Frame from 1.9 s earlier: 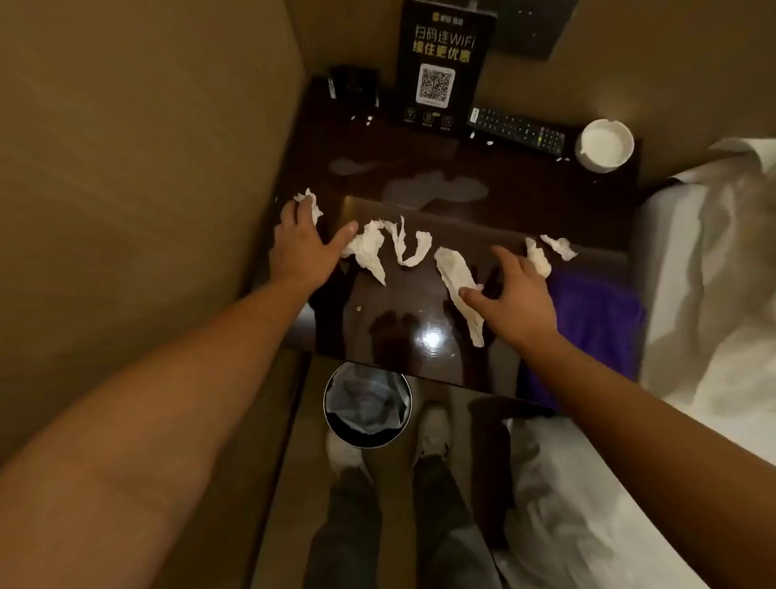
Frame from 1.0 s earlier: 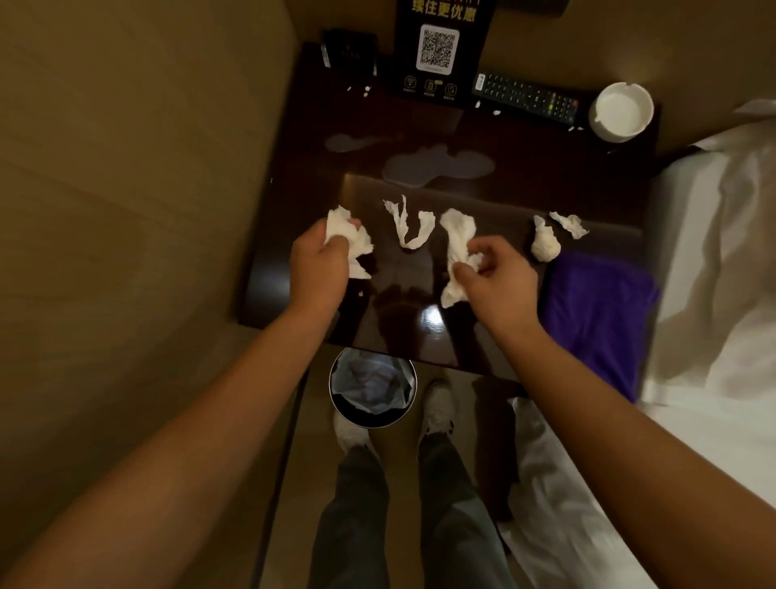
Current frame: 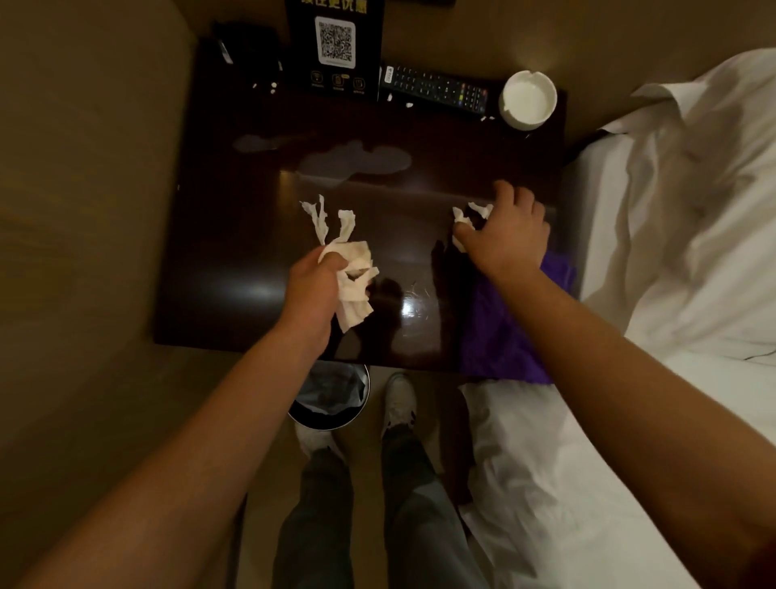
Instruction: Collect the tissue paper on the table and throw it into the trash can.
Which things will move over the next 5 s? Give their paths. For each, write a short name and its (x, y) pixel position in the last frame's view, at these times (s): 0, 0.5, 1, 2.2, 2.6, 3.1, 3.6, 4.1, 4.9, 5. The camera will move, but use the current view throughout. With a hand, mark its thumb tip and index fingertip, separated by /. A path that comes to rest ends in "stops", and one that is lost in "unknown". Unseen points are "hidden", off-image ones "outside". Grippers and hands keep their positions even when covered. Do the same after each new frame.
crumpled white tissue: (353, 277) (365, 272) (319, 277) (253, 400) (287, 419) (315, 387) (321, 382) stops
thin twisted tissue strip: (330, 223) (330, 223) (330, 223) (285, 362) (327, 397) (343, 385) (331, 378) hidden hidden hidden
left hand: (344, 265)/(351, 245) (360, 260)/(365, 238) (308, 245)/(321, 242) (241, 376)/(254, 367) (289, 412)/(288, 399) (319, 383)/(316, 376) (314, 366)/(315, 370) (293, 386)/(300, 381) (284, 366)/(294, 344) (284, 337)/(285, 304)
right hand: (458, 225)/(497, 189) (455, 234)/(469, 222) (308, 275)/(316, 245) (314, 381)/(304, 378) (330, 421)/(335, 422) (340, 392)/(339, 391) (333, 377)/(336, 376) (332, 388)/(330, 391) (361, 393)/(368, 363) (360, 371)/(366, 337)

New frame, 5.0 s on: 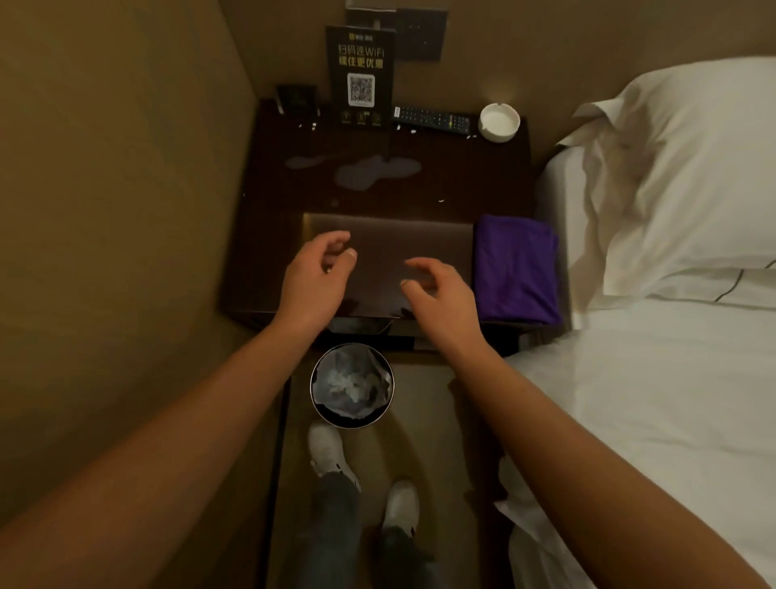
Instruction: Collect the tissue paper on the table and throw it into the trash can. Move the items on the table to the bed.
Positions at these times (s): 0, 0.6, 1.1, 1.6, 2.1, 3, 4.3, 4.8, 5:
black WiFi QR code sign: (361, 78) (361, 78) (361, 78) (361, 78) (364, 75) (358, 64) (680, 255) outside outside
small dark acrylic card stand: (297, 100) (297, 100) (297, 100) (297, 100) (306, 98) (298, 87) (544, 216) (732, 462) (761, 572)
left hand: (350, 247)/(348, 230) (305, 145)/(294, 118) (307, 78)/(288, 60) (307, 88)/(287, 69) (293, 100)/(289, 84) (293, 85)/(290, 73) (534, 216)/(546, 195) (741, 466)/(754, 448) outside
right hand: (404, 279)/(406, 258) (392, 161)/(420, 139) (391, 86)/(421, 76) (382, 76)/(412, 64) (378, 84)/(394, 72) (379, 74)/(382, 75) (684, 282)/(679, 283) outside outside

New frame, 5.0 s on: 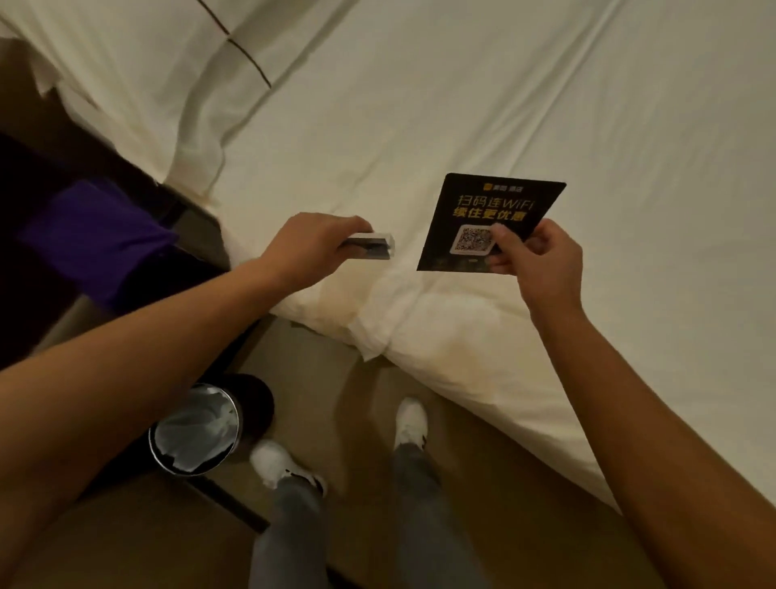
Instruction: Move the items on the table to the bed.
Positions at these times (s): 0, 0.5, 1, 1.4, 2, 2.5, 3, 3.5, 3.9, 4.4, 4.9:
black WiFi QR code sign: (485, 223) (578, 334) (563, 348) (566, 350) stops
small dark acrylic card stand: (369, 247) (479, 315) (484, 327) (481, 326) (470, 318) stops
left hand: (365, 246)/(368, 229) (482, 308)/(488, 297) (481, 318)/(484, 312) (478, 322)/(487, 308) (490, 313)/(492, 277) (304, 234)/(272, 174) outside outside outside outside outside
right hand: (497, 228)/(506, 231) (589, 336)/(599, 336) (578, 354)/(582, 355) (562, 357)/(577, 354) (632, 334)/(674, 329) (361, 248)/(401, 198) outside outside outside outside outside

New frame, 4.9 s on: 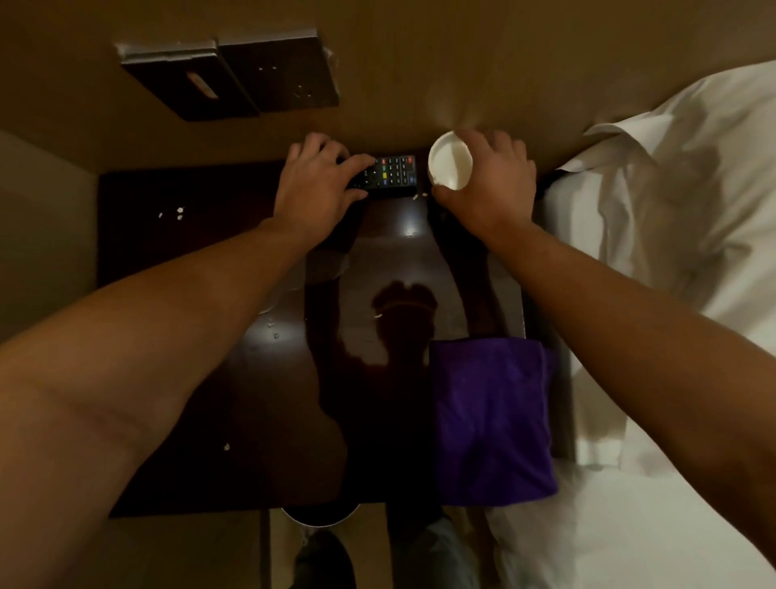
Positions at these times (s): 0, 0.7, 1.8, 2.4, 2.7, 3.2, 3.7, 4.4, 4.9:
black remote control: (381, 174) (422, 216) outside outside outside outside outside outside outside
white round ashtray: (452, 162) (532, 259) outside outside outside outside outside hidden hidden
left hand: (362, 190)/(364, 153) (391, 256)/(399, 206) outside outside outside outside outside outside outside
right hand: (438, 190)/(464, 134) (494, 289)/(571, 212) outside outside outside outside outside outside outside

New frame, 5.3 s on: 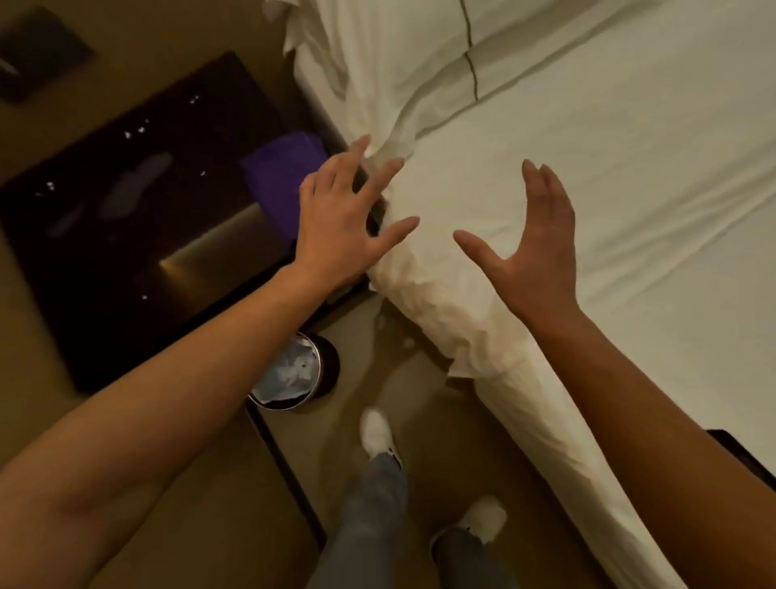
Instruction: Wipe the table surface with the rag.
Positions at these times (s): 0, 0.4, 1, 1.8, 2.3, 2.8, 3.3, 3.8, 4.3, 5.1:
purple rag: (281, 180) (281, 180) (296, 182) (230, 97) (226, 93) (180, 112) (123, 140) (65, 177) (88, 237) (153, 294)
left hand: (412, 217)/(394, 159) (210, 168)/(185, 134) (152, 218)/(125, 208) (105, 255)/(75, 252) (98, 281)/(67, 280) (98, 278)/(67, 280) (102, 283)/(70, 282) (85, 285)/(64, 284) (89, 336)/(72, 329) (64, 342)/(70, 334)
right hand: (461, 227)/(528, 164) (275, 169)/(316, 106) (257, 204)/(270, 160) (216, 69)/(222, 58) (190, 103)/(201, 75) (145, 125)/(146, 103) (87, 158)/(87, 136) (46, 211)/(34, 197) (87, 278)/(57, 269) (149, 334)/(120, 326)

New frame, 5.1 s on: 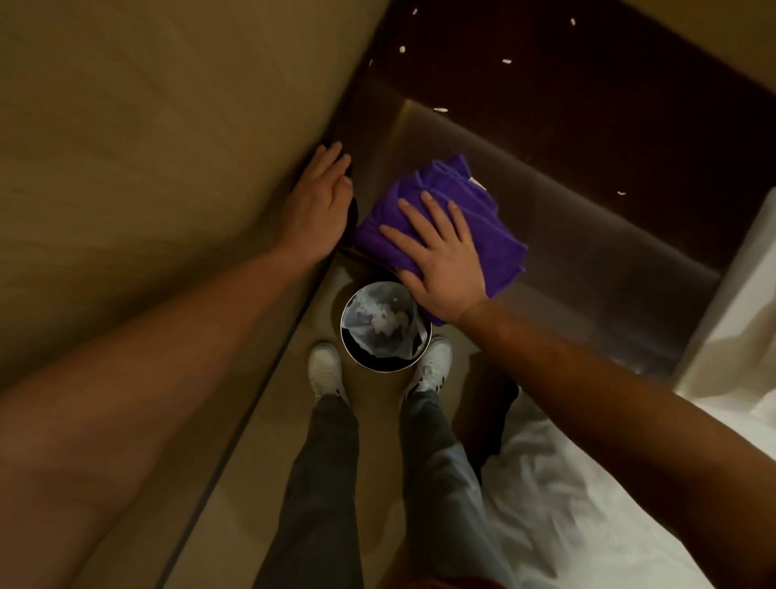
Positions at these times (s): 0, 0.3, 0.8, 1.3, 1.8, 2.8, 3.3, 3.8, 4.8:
purple rag: (444, 236) (416, 276) (372, 314) (569, 238) (690, 230) (591, 35) (467, 106) (503, 66) (437, 114)
left hand: (343, 181)/(344, 162) (343, 176)/(341, 159) (349, 187)/(340, 162) (429, 165)/(416, 134) (446, 143)/(432, 101) (420, 146)/(393, 106) (380, 140)/(357, 114) (386, 173)/(358, 132) (354, 139)/(337, 133)
right hand: (398, 264)/(388, 221) (379, 307)/(370, 278) (387, 341)/(377, 308) (629, 232)/(625, 207) (671, 204)/(681, 191) (535, 16)/outside (414, 137)/(418, 100) (521, 17)/outside (381, 151)/(372, 126)

